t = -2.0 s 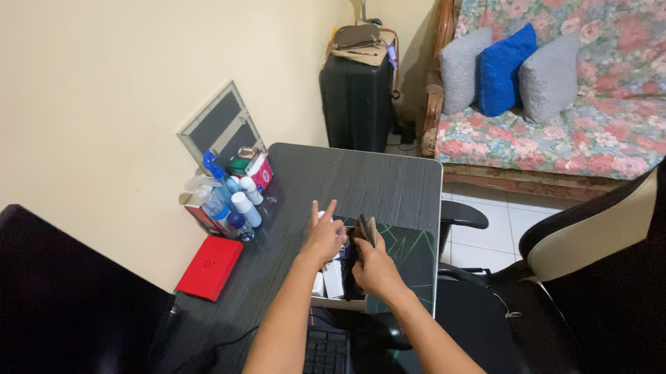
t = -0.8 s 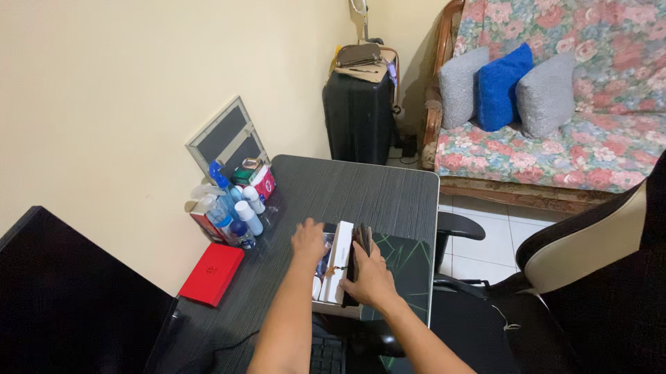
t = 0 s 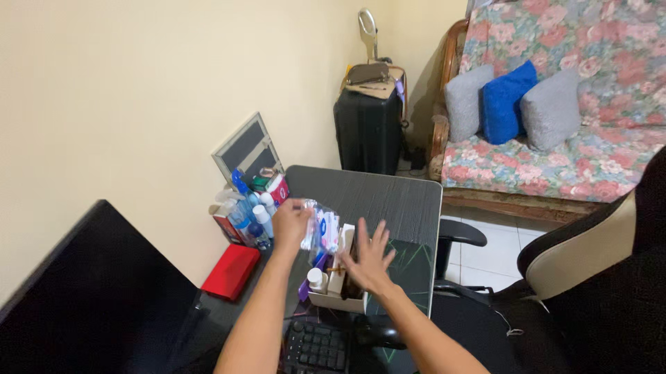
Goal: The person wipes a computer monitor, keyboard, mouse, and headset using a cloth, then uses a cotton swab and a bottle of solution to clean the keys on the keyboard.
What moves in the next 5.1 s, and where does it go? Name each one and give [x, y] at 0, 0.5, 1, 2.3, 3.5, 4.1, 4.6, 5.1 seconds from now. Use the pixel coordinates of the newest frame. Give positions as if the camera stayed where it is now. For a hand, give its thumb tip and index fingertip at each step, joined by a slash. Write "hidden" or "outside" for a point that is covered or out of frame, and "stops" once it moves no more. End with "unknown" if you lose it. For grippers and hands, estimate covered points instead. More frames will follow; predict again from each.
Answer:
clear packet of cotton swabs: [321, 229] [335, 309] outside outside outside outside outside outside
yellow cloth: hidden outside outside outside outside outside outside [360, 198]
black keyboard: [316, 348] [316, 348] [316, 348] [316, 348] [316, 348] [276, 368] outside outside
left hand: [310, 212]/[306, 210] [310, 284]/[322, 284] [316, 342]/[327, 330] [293, 349]/[305, 344] [301, 353]/[300, 348] outside/[266, 372] outside outside
right hand: [343, 252]/[363, 220] [323, 313]/[331, 300] [324, 373]/[329, 359] [334, 355]/[333, 358] outside outside [359, 341]/[371, 310] [365, 211]/[378, 182]

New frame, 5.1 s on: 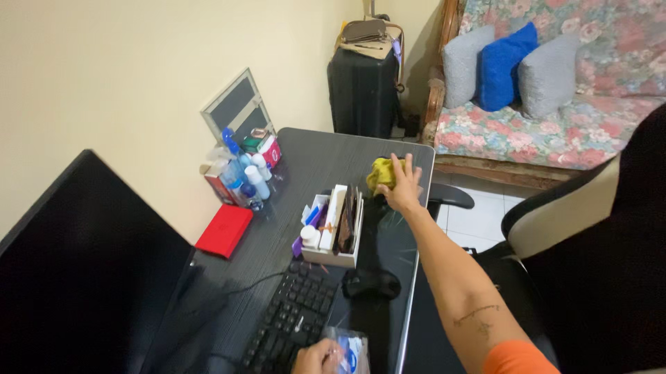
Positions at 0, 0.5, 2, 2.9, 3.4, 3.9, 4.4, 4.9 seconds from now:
clear packet of cotton swabs: [348, 352] [382, 351] [380, 294] stops
yellow cloth: [382, 175] [402, 181] stops
clear spray bottle with white trigger: [232, 176] [232, 176] [232, 176] [236, 177] [247, 262] outside outside outside
cotton swab: hidden hidden [338, 282] [349, 298] [371, 311] [339, 336] [352, 319] [350, 330]
cotton swab: hidden hidden [334, 281] [345, 295] [369, 312] [337, 341] [350, 325] [352, 347]
left hand: [336, 352]/[337, 351] [366, 337]/[366, 329] [300, 236]/[293, 227] [219, 162]/[217, 154] [236, 221]/[228, 207] outside/[302, 371] outside/[309, 347] [345, 367]/[334, 346]
right hand: [381, 188]/[394, 158] [380, 331]/[369, 322] [342, 292]/[334, 295] [354, 310]/[346, 313] [377, 323]/[373, 323] [352, 335]/[354, 330] [364, 327]/[365, 324] [356, 340]/[352, 330]

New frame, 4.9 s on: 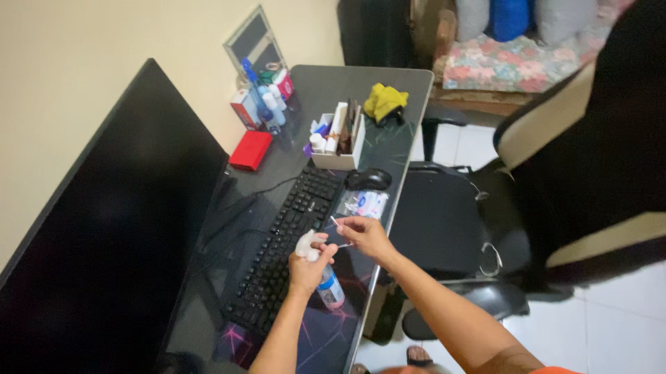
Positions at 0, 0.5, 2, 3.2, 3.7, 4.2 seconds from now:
black keyboard: [283, 249] [283, 249] [282, 220] [301, 218] [290, 228] [282, 227]
clear spray bottle with white trigger: [326, 278] [326, 284] [325, 233] stops
cotton swab: [336, 222] [339, 233] [321, 253] [278, 264] [267, 271] [267, 270]
left hand: [332, 246]/[324, 234] [342, 250]/[337, 247] [233, 277]/[226, 277] [263, 286]/[270, 279] [248, 297]/[256, 289] [236, 293]/[242, 285]
right hand: [341, 228]/[338, 223] [345, 238]/[344, 239] [330, 263]/[326, 262] [285, 266]/[285, 264] [276, 273]/[276, 272] [280, 274]/[278, 272]

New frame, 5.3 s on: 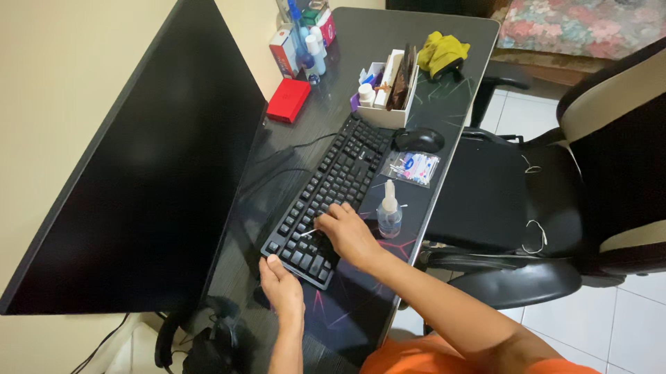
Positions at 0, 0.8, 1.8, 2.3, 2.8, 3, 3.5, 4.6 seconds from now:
cotton swab: [309, 233] [306, 225] [299, 242] [293, 244] [299, 245] [300, 238] [297, 243] [293, 247]
right hand: [324, 230]/[320, 228] [310, 221]/[312, 218] [311, 244]/[316, 245] [307, 250]/[309, 246] [315, 240]/[312, 238] [306, 233]/[305, 230] [305, 237]/[303, 236] [307, 235]/[299, 236]

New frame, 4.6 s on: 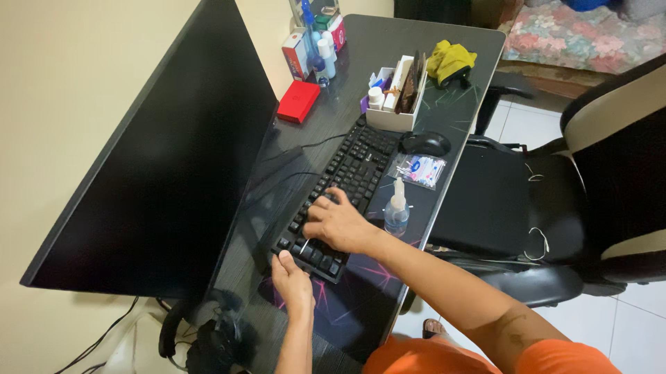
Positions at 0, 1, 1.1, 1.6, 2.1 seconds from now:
left hand: [283, 250]/[292, 247] [285, 249]/[289, 248] [285, 250]/[289, 247] [281, 247]/[279, 243] [277, 247]/[273, 239]
right hand: [319, 233]/[312, 233] [325, 242]/[326, 238] [326, 249]/[322, 241] [324, 254]/[318, 247] [323, 258]/[319, 251]

